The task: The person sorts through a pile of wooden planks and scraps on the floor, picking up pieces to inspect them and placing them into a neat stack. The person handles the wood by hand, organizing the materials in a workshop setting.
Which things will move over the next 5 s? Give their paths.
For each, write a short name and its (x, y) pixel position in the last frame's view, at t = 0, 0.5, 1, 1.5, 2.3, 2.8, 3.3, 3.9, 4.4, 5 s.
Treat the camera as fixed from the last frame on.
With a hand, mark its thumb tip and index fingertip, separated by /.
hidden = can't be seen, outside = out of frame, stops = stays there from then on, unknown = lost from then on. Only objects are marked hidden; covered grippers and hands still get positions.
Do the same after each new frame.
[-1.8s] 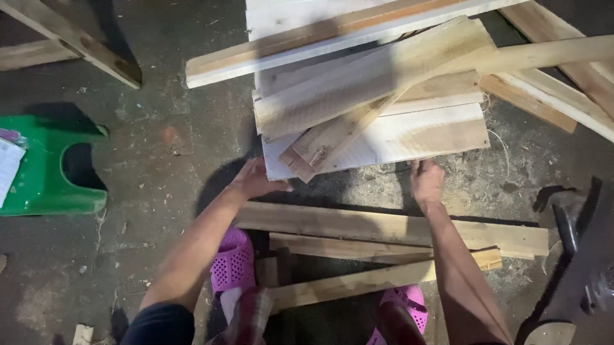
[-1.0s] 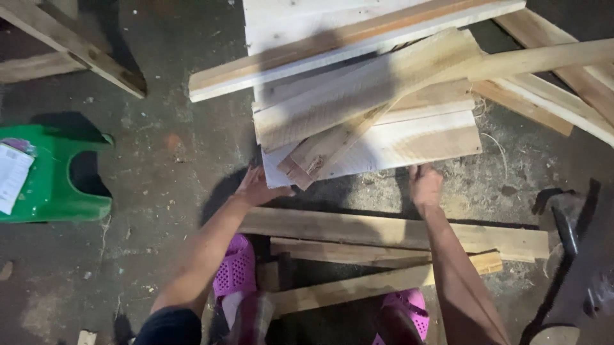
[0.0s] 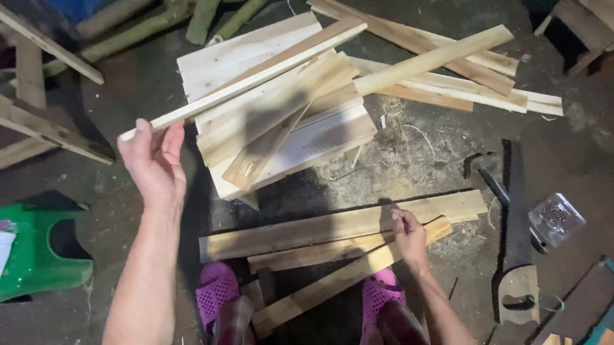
pale whitish wooden plank: (251, 81) (314, 107) (386, 135) (333, 159) (302, 143) (311, 132) (303, 128) (319, 127) (336, 114) (344, 113)
right hand: (396, 216)/(392, 212) (408, 191)/(422, 176) (393, 181)/(415, 182) (372, 181)/(387, 173) (341, 178)/(354, 167) (340, 176)/(353, 165) (339, 175)/(353, 165) (340, 173)/(356, 160) (353, 151)/(376, 132) (355, 147)/(379, 126)

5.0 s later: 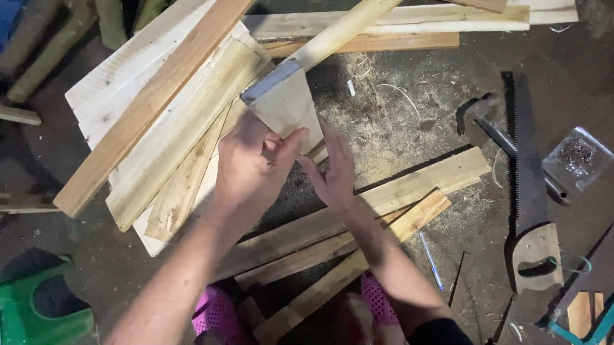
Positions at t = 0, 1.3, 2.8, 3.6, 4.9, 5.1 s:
pale whitish wooden plank: (286, 105) (348, 94) (301, 146) (292, 154) (283, 168) (287, 165)
orange-brown wooden plank: (158, 99) (162, 87) (231, 191) (255, 192) (246, 184) (245, 183)
left hand: (302, 135)/(288, 109) (127, 129)/(120, 123) (211, 242)/(213, 233) (203, 244)/(202, 239) stops
right hand: (299, 157)/(323, 123) (302, 153)/(322, 119) (283, 163)/(295, 137) (280, 168)/(287, 144) (280, 169)/(287, 147) (283, 168)/(297, 141)

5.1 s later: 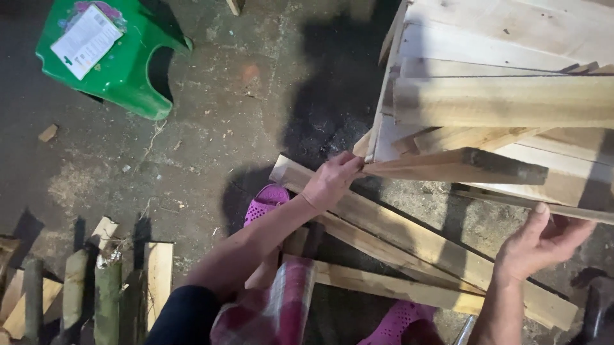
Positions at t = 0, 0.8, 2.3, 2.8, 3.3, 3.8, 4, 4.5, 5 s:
pale whitish wooden plank: (547, 207) outside outside outside outside outside outside outside outside
orange-brown wooden plank: (451, 167) (372, 159) (379, 144) (385, 141) (392, 148) (392, 145) (389, 146) (384, 141) (379, 141)
left hand: (360, 172)/(362, 168) (357, 173)/(351, 164) (390, 179)/(381, 167) (394, 181)/(373, 174) (394, 181)/(373, 170) (392, 187)/(399, 187) (390, 181)/(383, 177) (390, 179)/(379, 170) (392, 179)/(376, 173)
right hand: (543, 206)/(594, 205) (542, 206)/(598, 208) (556, 213)/(573, 208) (550, 214)/outside (543, 220)/outside (524, 222)/(613, 234) (528, 223)/outside (566, 233)/(609, 229) (562, 233)/(601, 227)

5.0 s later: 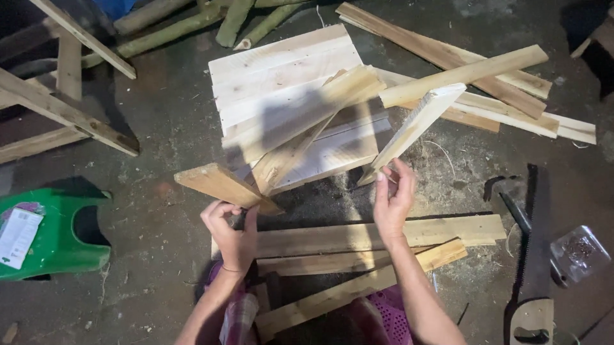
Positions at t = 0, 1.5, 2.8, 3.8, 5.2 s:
pale whitish wooden plank: (413, 129) (418, 130) (417, 126) (409, 124) (384, 115)
orange-brown wooden plank: (225, 188) (219, 190) (217, 189) (235, 178) (220, 184)
left hand: (255, 206)/(236, 209) (263, 202)/(245, 190) (261, 198)/(234, 184) (258, 202)/(237, 197) (260, 203)/(239, 199)
right hand: (383, 175)/(397, 159) (391, 163)/(398, 147) (389, 161)/(403, 150) (379, 162)/(398, 154) (379, 164)/(397, 152)

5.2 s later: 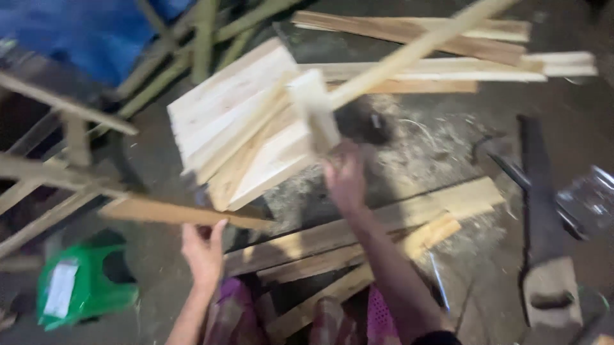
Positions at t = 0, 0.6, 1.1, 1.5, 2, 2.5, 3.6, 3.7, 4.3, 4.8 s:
pale whitish wooden plank: (315, 113) (293, 117) (293, 116) (286, 116) (283, 124) (276, 119) (310, 112) (319, 111) (348, 107) (331, 133)
orange-brown wooden plank: (182, 213) (202, 211) (200, 212) (197, 215) (199, 213) (199, 214) (175, 218) (177, 219) (191, 210) (216, 200)
left hand: (223, 221)/(204, 222) (225, 218)/(200, 205) (225, 219)/(201, 203) (223, 220)/(200, 208) (224, 220)/(198, 207) (223, 221)/(198, 208) (220, 223)/(203, 223) (217, 223)/(204, 229) stops
right hand: (323, 160)/(339, 144) (324, 158)/(345, 139) (325, 158)/(344, 140) (326, 163)/(346, 141) (329, 170)/(348, 151) (326, 170)/(341, 150) (325, 170)/(341, 143) (324, 169)/(345, 138) (321, 168)/(343, 139) (309, 173)/(326, 147)

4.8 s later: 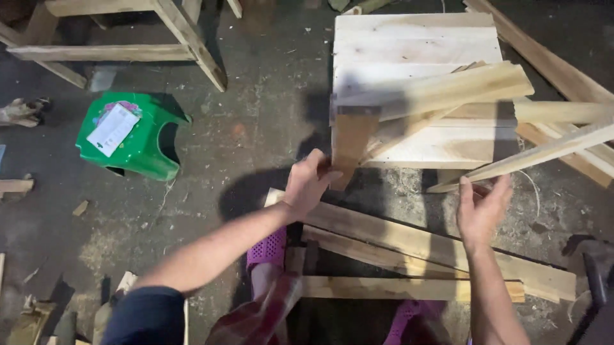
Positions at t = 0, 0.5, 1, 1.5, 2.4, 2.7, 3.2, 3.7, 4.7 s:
pale whitish wooden plank: (532, 156) (522, 162) (497, 172) (529, 164) (531, 164) (533, 167) (531, 237) (544, 212) (568, 151)
orange-brown wooden plank: (351, 144) (373, 143) (382, 145) (375, 151) (366, 150) (368, 151) (373, 153) (363, 154) (350, 152)
left hand: (338, 174)/(322, 169) (339, 175)/(326, 169) (332, 183)/(329, 180) (336, 184)/(333, 180) (338, 183)/(331, 179) (338, 185)/(330, 177) (339, 186)/(330, 179) (338, 185)/(329, 178) (345, 180)/(329, 172)
right hand: (465, 177)/(506, 165) (469, 171)/(485, 174) (470, 176)/(487, 169) (471, 175)/(488, 171) (472, 173)/(483, 180) (473, 177)/(486, 181) (476, 221)/(488, 216) (474, 205)/(492, 199) (472, 173)/(495, 172)

